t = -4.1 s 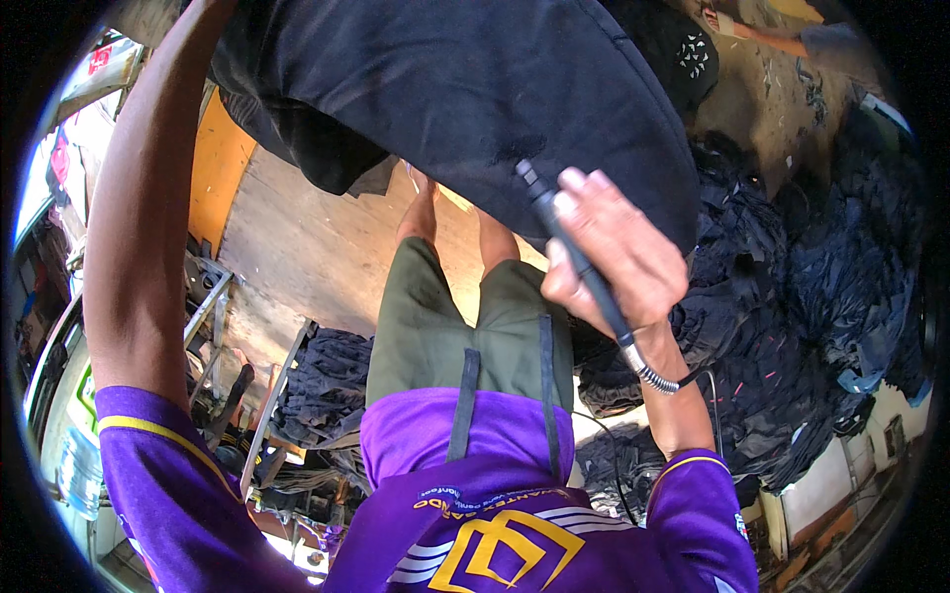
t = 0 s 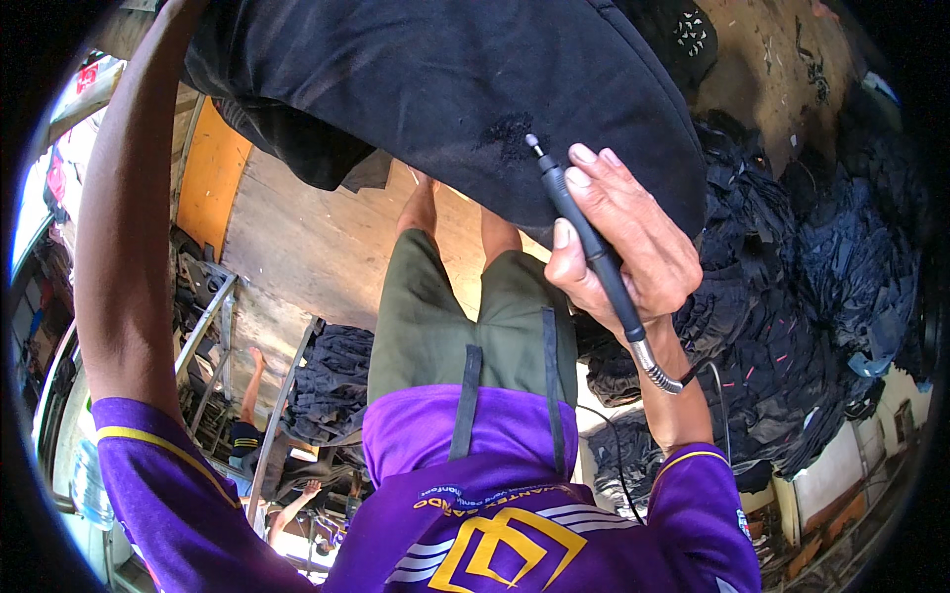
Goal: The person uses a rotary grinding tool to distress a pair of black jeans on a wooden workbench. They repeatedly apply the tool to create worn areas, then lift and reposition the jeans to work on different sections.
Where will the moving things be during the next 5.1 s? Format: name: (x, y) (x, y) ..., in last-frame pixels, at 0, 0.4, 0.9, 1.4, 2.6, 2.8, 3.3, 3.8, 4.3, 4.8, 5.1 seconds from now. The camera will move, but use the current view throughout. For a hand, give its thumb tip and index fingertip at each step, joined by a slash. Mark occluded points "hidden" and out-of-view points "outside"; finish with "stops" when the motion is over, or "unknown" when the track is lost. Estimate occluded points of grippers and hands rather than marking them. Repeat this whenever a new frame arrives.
rotary grinding tool: (591, 245) (601, 245) (603, 250) (617, 268) (750, 352) (857, 367) (595, 191) (580, 179) (396, 92) (415, 99) (400, 103)
black jeans: hidden hidden hidden (455, 91) (614, 157) (767, 262) (445, 53) (414, 76) (348, 33) (364, 44) (364, 53)
right hand: (565, 215)/(573, 171) (568, 222)/(575, 178) (576, 229)/(579, 185) (596, 240)/(604, 199) (761, 300)/(771, 303) (880, 339)/(882, 339) (569, 179)/(591, 162) (479, 173)/(561, 118) (328, 68)/(356, 21) (391, 81)/(355, 48) (381, 96)/(342, 62)

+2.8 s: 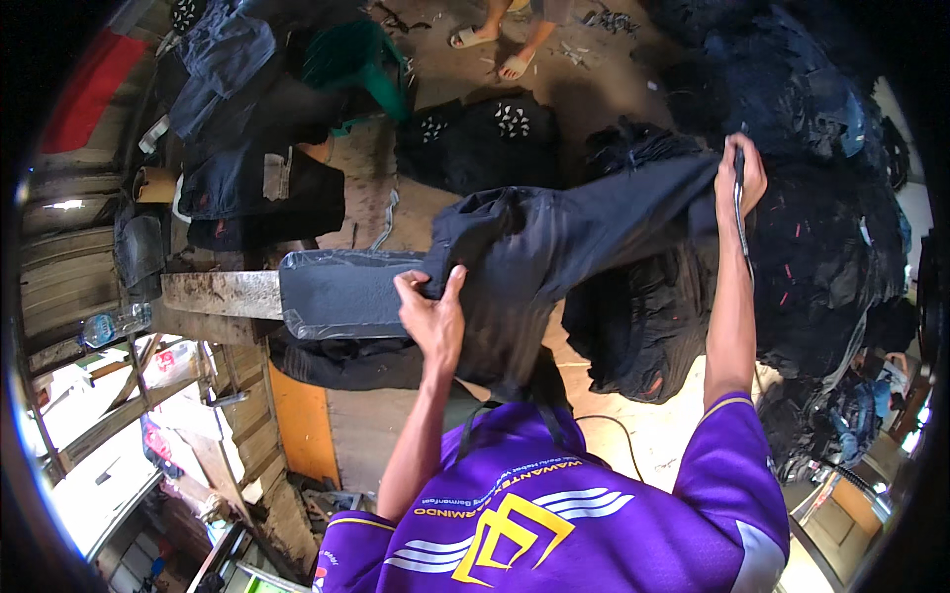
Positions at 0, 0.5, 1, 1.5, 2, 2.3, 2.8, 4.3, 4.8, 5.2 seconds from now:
rotary grinding tool: (739, 178) (435, 305) (441, 302) (366, 318) (372, 317) (369, 321) (369, 321) (367, 307) stops
black jeans: (549, 245) (376, 292) (369, 309) (340, 304) (349, 303) (352, 307) (352, 307) (359, 311) stops
left hand: (453, 271)/(419, 281) (278, 288)/(255, 286) (305, 317)/(306, 298) (257, 287)/(219, 271) (267, 260)/(254, 277) stops
right hand: (726, 140)/(729, 137) (430, 307)/(420, 300) (418, 326)/(415, 290) (342, 321)/(339, 302) (364, 315)/(345, 311) (365, 322)/(345, 317) (365, 319)/(342, 315) (363, 310)/(343, 304) (365, 307)/(346, 299) (367, 305)/(348, 297)

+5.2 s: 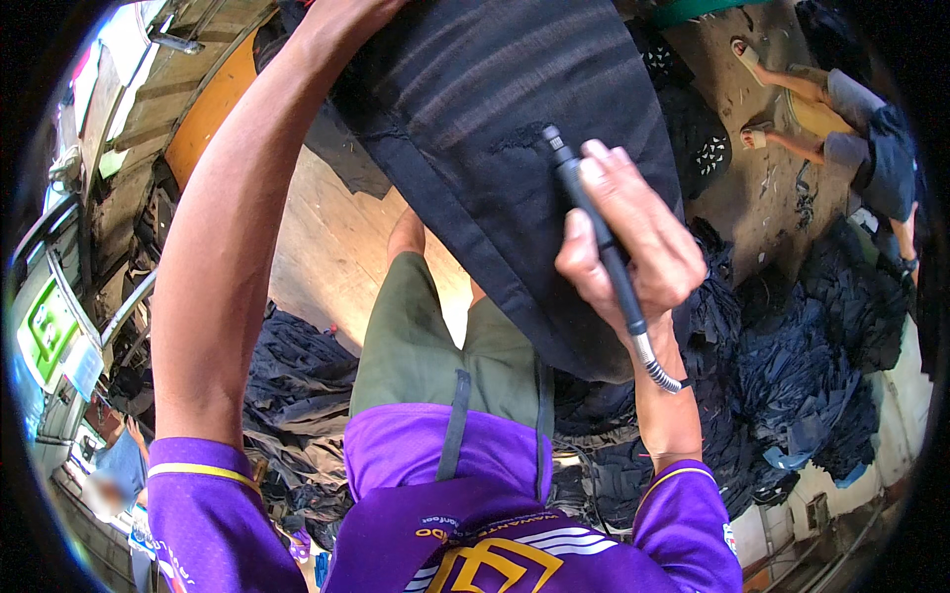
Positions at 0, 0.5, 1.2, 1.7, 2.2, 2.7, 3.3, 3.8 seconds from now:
rotary grinding tool: (603, 234) (588, 251) (593, 257) (606, 267) (615, 276) (591, 235) (588, 247) (602, 265)
right hand: (584, 208)/(586, 164) (583, 214)/(587, 170) (585, 222)/(589, 175) (588, 240)/(596, 198) (599, 241)/(606, 196) (564, 208)/(567, 169) (579, 212)/(586, 170) (595, 236)/(603, 198)

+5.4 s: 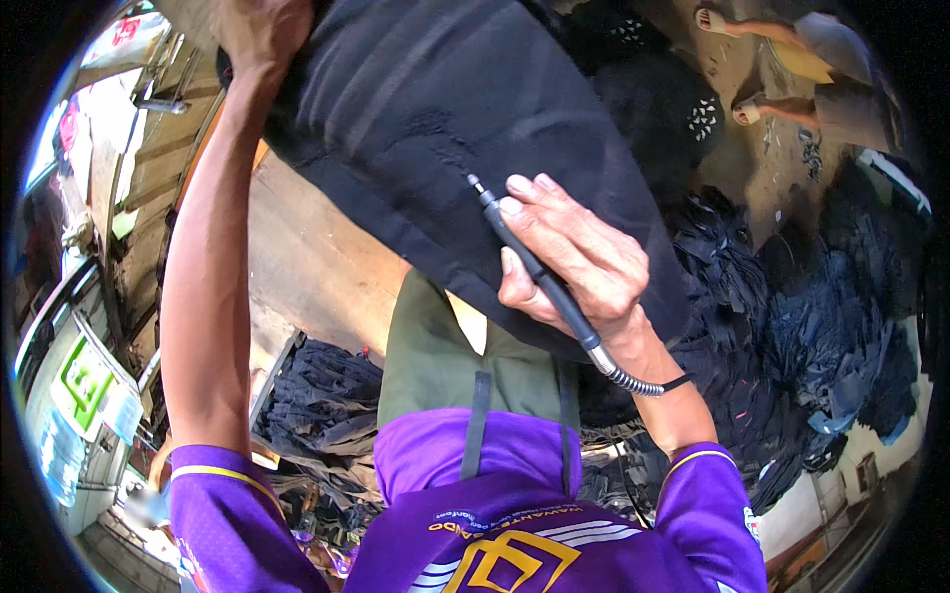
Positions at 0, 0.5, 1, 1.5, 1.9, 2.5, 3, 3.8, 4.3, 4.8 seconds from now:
rotary grinding tool: (540, 274) (642, 261) (638, 272) (652, 288) (653, 276) (660, 298) (682, 323) (771, 491) (636, 452) (625, 499)
black jeans: (453, 156) (442, 137) (436, 142) (439, 142) (435, 144) (430, 148) (475, 118) (657, 339) (315, 137) (278, 104)
left hand: outside outside outside outside outside outside outside (596, 307)/(589, 285) (352, 253)/(350, 238) (177, 165)/(178, 147)
right hand: (516, 243)/(512, 209) (622, 239)/(634, 204) (622, 249)/(631, 213) (635, 263)/(648, 229) (636, 248)/(649, 215) (645, 274)/(661, 240) (703, 291)/(703, 266) (797, 483)/(805, 470) (656, 436)/(656, 412) (645, 490)/(657, 462)

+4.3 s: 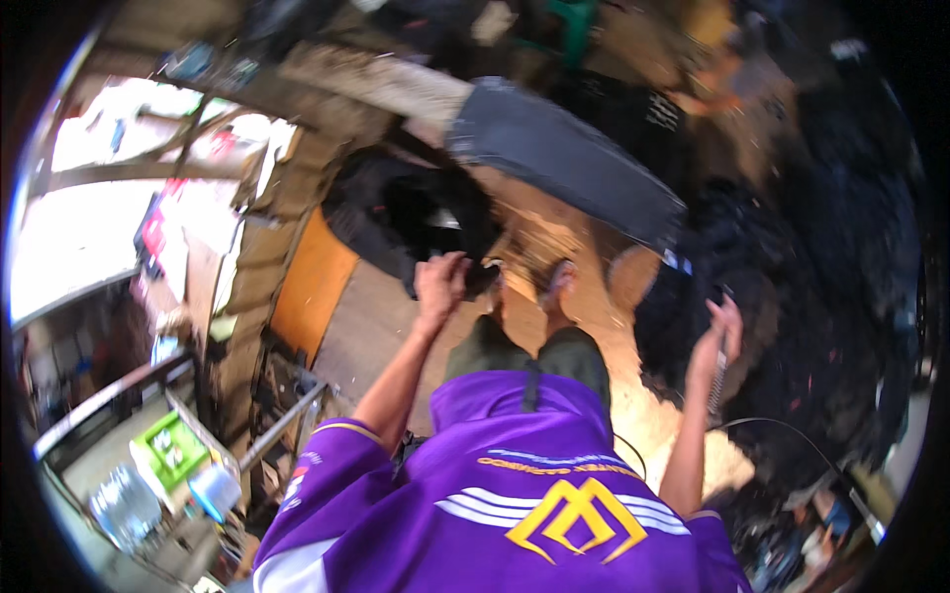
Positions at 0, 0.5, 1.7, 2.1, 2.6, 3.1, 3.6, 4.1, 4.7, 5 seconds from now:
rotary grinding tool: (723, 341) (731, 368) (763, 369) (636, 271) (661, 205) (637, 154) (615, 156) (585, 143) (594, 147) (601, 151)
black jeans: (416, 215) (377, 203) (377, 203) (377, 203) (377, 203) (377, 203) (377, 203) (377, 203) hidden hidden
black jeans: hidden hidden (751, 327) (693, 279) (594, 173) (567, 154) (547, 146) (540, 157) stops
left hand: (468, 261)/(464, 253) (312, 235)/(313, 222) (752, 300)/(757, 259) (606, 145)/(631, 149) (510, 155)/(464, 98) (486, 103)/(491, 85) (539, 107)/(492, 61) (531, 102)/(487, 71) stops
right hand: (726, 312)/(719, 302) (737, 340)/(736, 324) (753, 357)/(775, 353) (618, 261)/(646, 245) (633, 185)/(660, 176) (597, 148)/(635, 129) (598, 141)/(596, 133) (567, 136)/(564, 122) (577, 142)/(572, 124) (586, 147)/(581, 129)

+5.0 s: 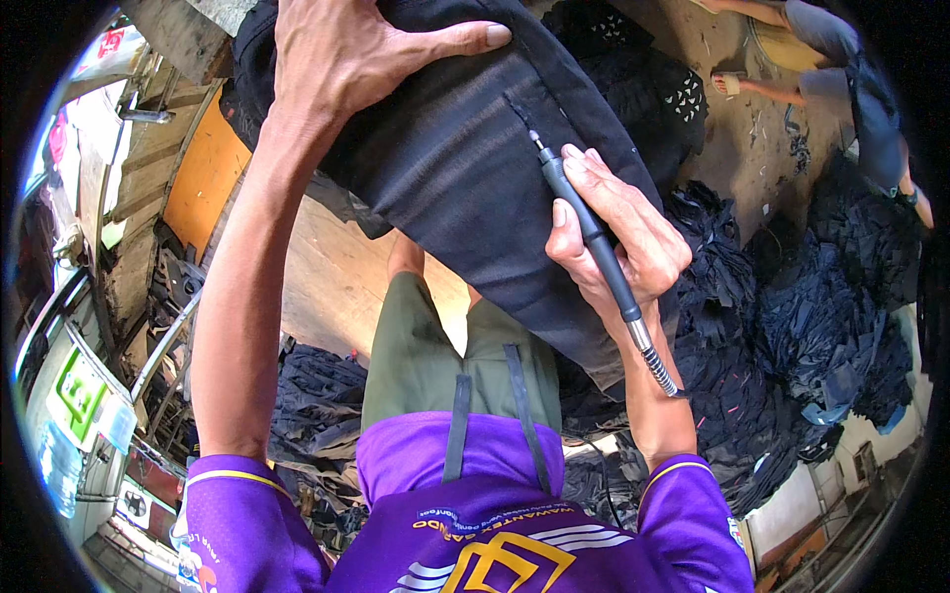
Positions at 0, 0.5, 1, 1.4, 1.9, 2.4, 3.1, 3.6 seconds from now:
rotary grinding tool: (588, 227) (570, 226) (582, 237) (589, 254) (618, 300) (585, 325) (548, 337) (561, 328)
black jeans: (468, 163) (462, 166) (464, 161) (470, 161) (497, 178) (463, 135) (475, 152) (474, 155)
left hand: (496, 39)/outside (496, 37)/outside (500, 33)/outside (500, 35)/outside (467, 36)/outside outside outside outside
right hand: (563, 196)/(572, 162) (542, 193)/(549, 157) (556, 208)/(563, 172) (570, 223)/(575, 189) (600, 280)/(613, 249) (566, 293)/(577, 267) (530, 312)/(535, 294) (540, 306)/(544, 286)

